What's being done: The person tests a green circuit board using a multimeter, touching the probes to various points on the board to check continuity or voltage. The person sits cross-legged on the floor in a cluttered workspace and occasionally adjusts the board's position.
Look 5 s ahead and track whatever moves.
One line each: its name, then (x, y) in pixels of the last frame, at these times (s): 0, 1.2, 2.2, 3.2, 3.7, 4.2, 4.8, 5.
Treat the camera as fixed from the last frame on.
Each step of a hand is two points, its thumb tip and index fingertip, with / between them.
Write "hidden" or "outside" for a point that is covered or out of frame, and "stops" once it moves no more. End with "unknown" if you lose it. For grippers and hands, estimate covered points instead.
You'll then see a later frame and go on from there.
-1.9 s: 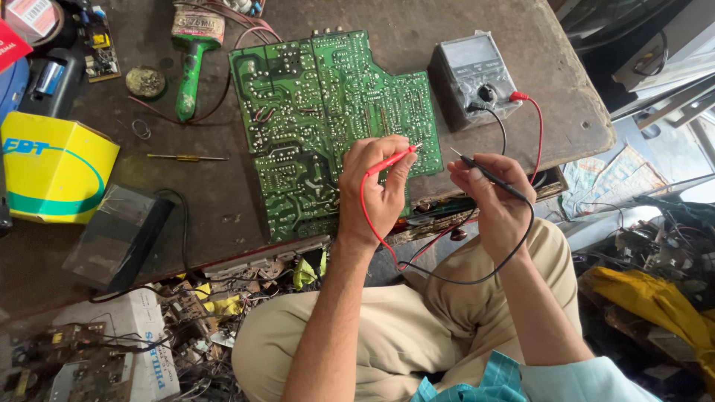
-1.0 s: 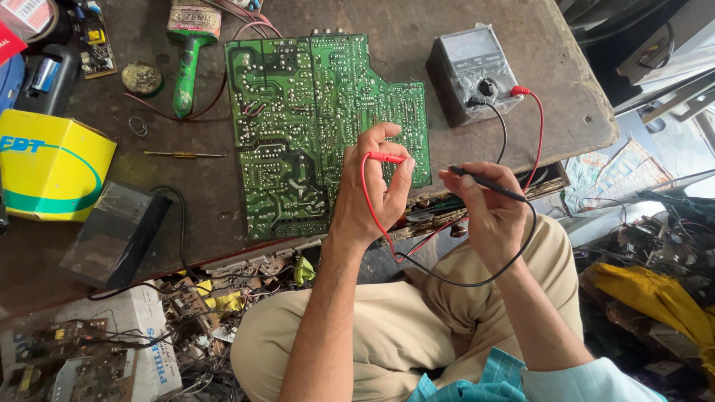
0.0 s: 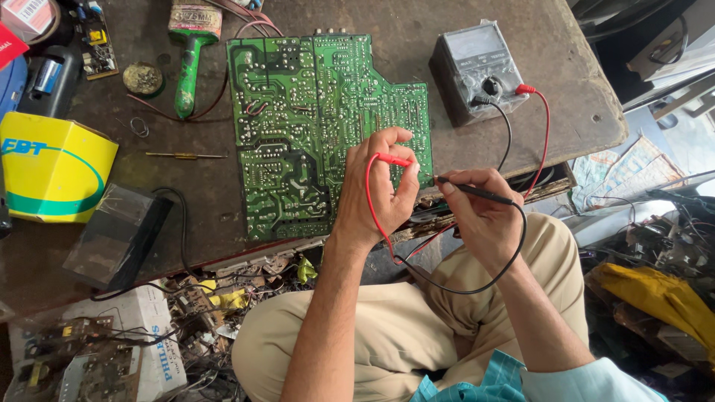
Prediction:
green circuit board: (324, 136) (324, 136) (324, 136) (324, 136) (324, 136) (338, 139) (312, 141) (312, 141)
red multimeter probe: (395, 161) (394, 159) (398, 159) (466, 213) (443, 132) (414, 28) stops
black multimeter probe: (474, 191) (470, 198) (465, 209) (493, 201) (473, 114) (450, 17) stops
left hand: (415, 165)/(405, 135) (417, 164)/(405, 143) (421, 162)/(408, 137) (458, 215)/(461, 200) (277, 144)/(232, 125) (266, 167)/(250, 153) (239, 158)/(221, 152) (222, 163)/(213, 151)
right hand: (450, 187)/(453, 178) (447, 189)/(454, 182) (440, 194)/(446, 189) (466, 215)/(468, 191) (636, 195)/(636, 179) unknown

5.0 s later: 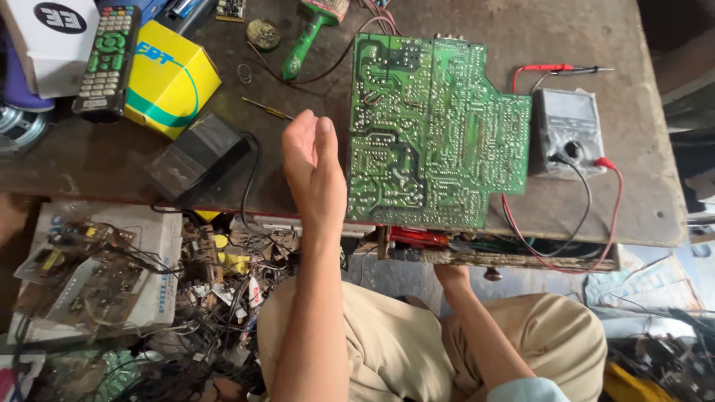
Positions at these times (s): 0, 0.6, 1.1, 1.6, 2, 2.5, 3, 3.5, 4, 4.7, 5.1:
green circuit board: (432, 131) (432, 131) (432, 131) (432, 131) (432, 131) (432, 131) (432, 131) (432, 131) (410, 130) (416, 132) (417, 132)
yellow-handled soldering iron: hidden hidden (459, 285) (545, 308) (571, 299) (613, 295) (666, 290) (516, 227) (505, 198) stops
left hand: (320, 122)/(309, 110) (254, 127)/(261, 118) (399, 173)/(393, 173) (511, 345)/(509, 347) outside (365, 349)/(432, 373) (285, 111)/(303, 122) (365, 142)/(336, 106) stops
right hand: (434, 250)/(434, 240) (420, 251)/(418, 247) (472, 288)/(451, 287) (463, 291)/(440, 294) (491, 290)/(463, 292) (565, 276)/(527, 267) (714, 328)/(655, 286) (519, 246)/(529, 226) (515, 209)/(516, 192) (524, 216)/(515, 198) (522, 218)/(516, 199)

